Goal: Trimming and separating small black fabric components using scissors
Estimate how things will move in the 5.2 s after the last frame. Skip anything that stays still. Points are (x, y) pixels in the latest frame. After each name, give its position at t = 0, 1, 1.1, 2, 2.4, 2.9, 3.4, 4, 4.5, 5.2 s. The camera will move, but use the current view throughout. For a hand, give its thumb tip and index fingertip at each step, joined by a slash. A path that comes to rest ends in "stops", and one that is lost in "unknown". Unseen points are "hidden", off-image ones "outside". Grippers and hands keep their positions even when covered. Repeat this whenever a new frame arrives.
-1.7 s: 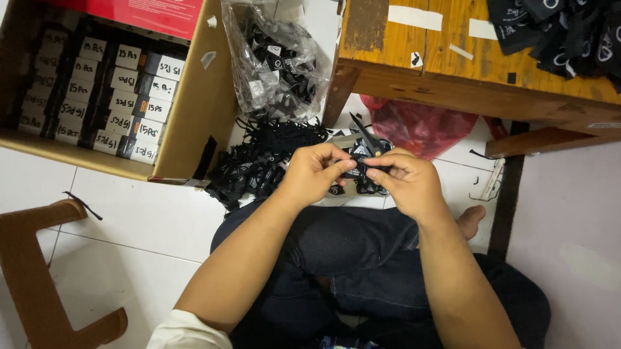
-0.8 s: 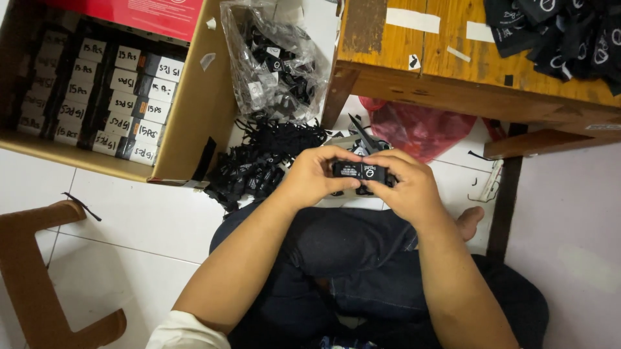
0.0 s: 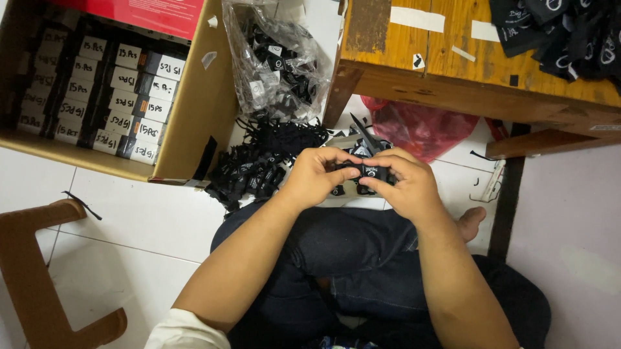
right hand: (362, 182)/(365, 162) (366, 173)/(371, 167) (366, 173)/(372, 167) (364, 178)/(367, 162) (365, 174)/(368, 169) (360, 173)/(367, 151) (363, 176)/(367, 166) (368, 175)/(369, 169) stops

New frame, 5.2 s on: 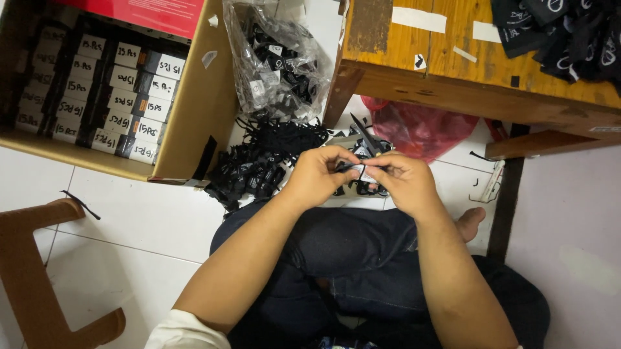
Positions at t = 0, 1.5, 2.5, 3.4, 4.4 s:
small black printed fabric label: (360, 172) (358, 168) (361, 169) (356, 169) (358, 159)
left hand: (353, 175)/(354, 163) (356, 175)/(358, 163) (355, 175)/(358, 167) (355, 176)/(355, 169) (347, 161)/(344, 156)

